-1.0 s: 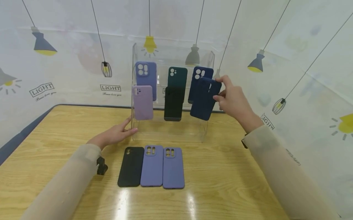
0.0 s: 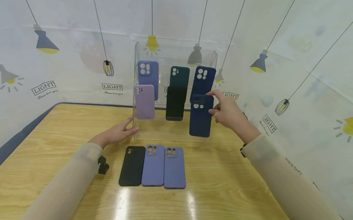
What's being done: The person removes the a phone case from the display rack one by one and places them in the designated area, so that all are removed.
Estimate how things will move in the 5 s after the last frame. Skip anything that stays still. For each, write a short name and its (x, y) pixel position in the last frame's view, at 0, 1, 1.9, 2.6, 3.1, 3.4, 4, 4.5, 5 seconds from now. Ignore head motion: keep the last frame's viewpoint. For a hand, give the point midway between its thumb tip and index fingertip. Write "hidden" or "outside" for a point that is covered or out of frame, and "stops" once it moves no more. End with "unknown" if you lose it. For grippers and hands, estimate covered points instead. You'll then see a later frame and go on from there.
navy blue phone case: (201, 116) (202, 123) (201, 127) (200, 132) (201, 135) (202, 136) (203, 138) (201, 141) (201, 142)
right hand: (207, 103) (207, 109) (205, 114) (203, 118) (203, 121) (204, 122) (204, 124) stops

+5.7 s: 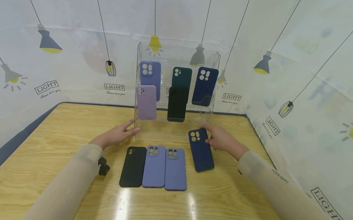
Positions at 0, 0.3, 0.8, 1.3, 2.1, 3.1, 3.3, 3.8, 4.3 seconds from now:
navy blue phone case: (201, 150) (200, 153) (197, 158) (197, 161) (197, 163) (197, 169) stops
right hand: (202, 133) (200, 136) (199, 141) (199, 144) (199, 147) (199, 151) stops

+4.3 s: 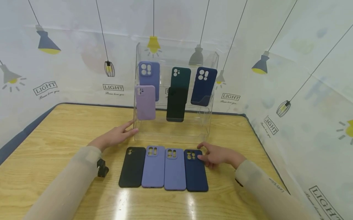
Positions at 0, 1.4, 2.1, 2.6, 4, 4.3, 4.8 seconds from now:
black phone case: (176, 105) (176, 105) (176, 105) (176, 105) (176, 106) (176, 106) (187, 104)
right hand: (197, 151) (191, 150) (189, 121) (183, 102) (181, 95) (181, 97) (195, 96)

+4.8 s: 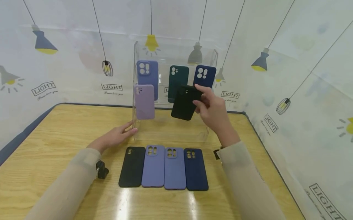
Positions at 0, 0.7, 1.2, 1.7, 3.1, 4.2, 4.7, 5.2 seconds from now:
black phone case: (186, 103) (215, 148) (217, 162) (215, 166) (215, 172) stops
right hand: (194, 95) (217, 133) (216, 145) (213, 149) (214, 142) (182, 110) (164, 107) (159, 108)

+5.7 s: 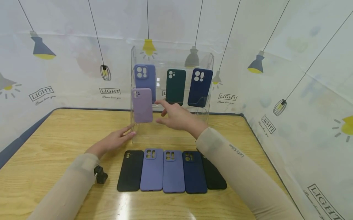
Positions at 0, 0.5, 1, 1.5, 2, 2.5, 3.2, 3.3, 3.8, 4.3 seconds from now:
light pink-lilac phone case: (143, 105) (143, 105) (143, 105) (143, 105) (143, 105) (142, 105) (145, 105) (145, 105) (146, 107) (166, 104)
right hand: (157, 112) (157, 113) (156, 104) (151, 100) (150, 102) (151, 101) (152, 100) (153, 99) (151, 99) (173, 96)

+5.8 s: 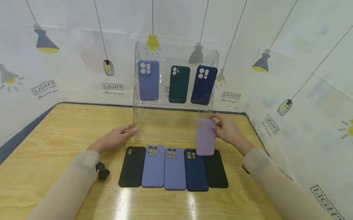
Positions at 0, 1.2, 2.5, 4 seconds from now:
light pink-lilac phone case: (206, 137) (206, 148) (236, 166) (234, 169)
right hand: (209, 122) (208, 130) (232, 147) (229, 125)

